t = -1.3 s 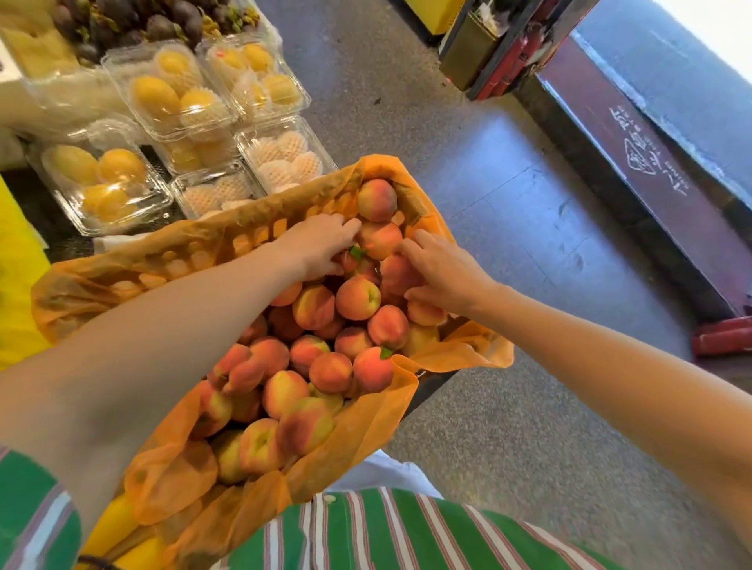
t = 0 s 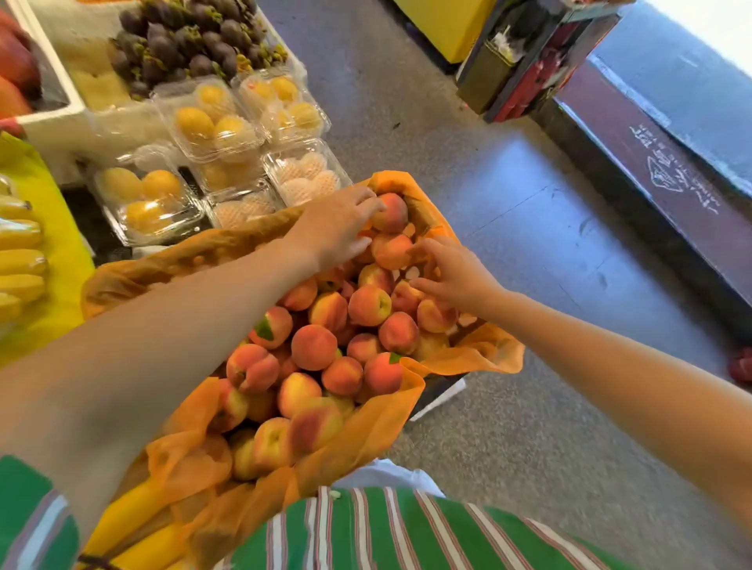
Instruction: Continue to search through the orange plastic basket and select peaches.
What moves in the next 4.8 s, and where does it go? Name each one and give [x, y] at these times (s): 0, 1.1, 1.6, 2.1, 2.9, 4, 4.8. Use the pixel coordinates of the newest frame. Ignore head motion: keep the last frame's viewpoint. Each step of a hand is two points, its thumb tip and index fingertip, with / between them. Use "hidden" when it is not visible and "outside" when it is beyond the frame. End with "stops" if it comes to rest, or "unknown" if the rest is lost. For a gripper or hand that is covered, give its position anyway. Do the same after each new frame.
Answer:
dark red peach: [390, 213] [354, 269] [305, 310] [317, 306] [315, 306] [315, 306] [289, 345]
yellow and red peach: [436, 314] [421, 311] [376, 326] [360, 345] [360, 341] [360, 341] [349, 343]
orange-red peach: [392, 250] [392, 250] [392, 250] [392, 250] [393, 251] [358, 265] [295, 286]
left hand: [369, 239]/[379, 205] [357, 296]/[357, 259] [301, 329]/[315, 295] [335, 304]/[329, 279] [391, 273]/[394, 229] [348, 275]/[358, 248] [286, 370]/[311, 333]
right hand: [410, 282]/[410, 256] [423, 326]/[412, 289] [376, 347]/[364, 307] [365, 354]/[354, 325] [421, 337]/[416, 322] [401, 330]/[397, 310] [348, 359]/[340, 320]

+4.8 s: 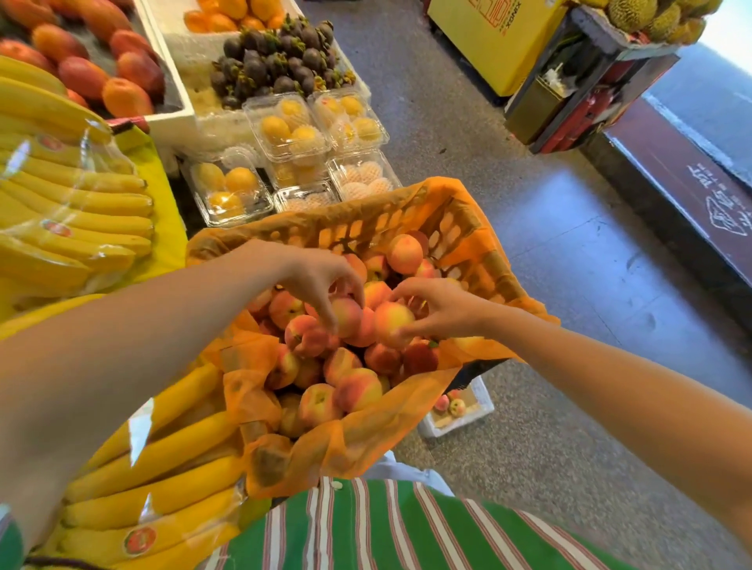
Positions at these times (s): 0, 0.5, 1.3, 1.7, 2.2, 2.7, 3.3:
dark red peach: [342, 316] [301, 377] [284, 396] stops
yellow and red peach: [394, 323] [400, 368] stops
orange-pink peach: [404, 253] [404, 253] [404, 253] [404, 253] [404, 251] [390, 266] [390, 268]
left hand: [339, 334]/[362, 309] [296, 394]/[323, 365] [332, 303]/[327, 278] [329, 308]/[326, 260] [335, 303]/[325, 264] [324, 279]/[319, 263] [342, 296]/[354, 258]
right hand: [393, 333]/[388, 301] [403, 379]/[376, 349] [405, 313]/[405, 275] [405, 308]/[406, 276] [395, 266]/[404, 233] [394, 282]/[382, 251] [394, 287]/[381, 251]

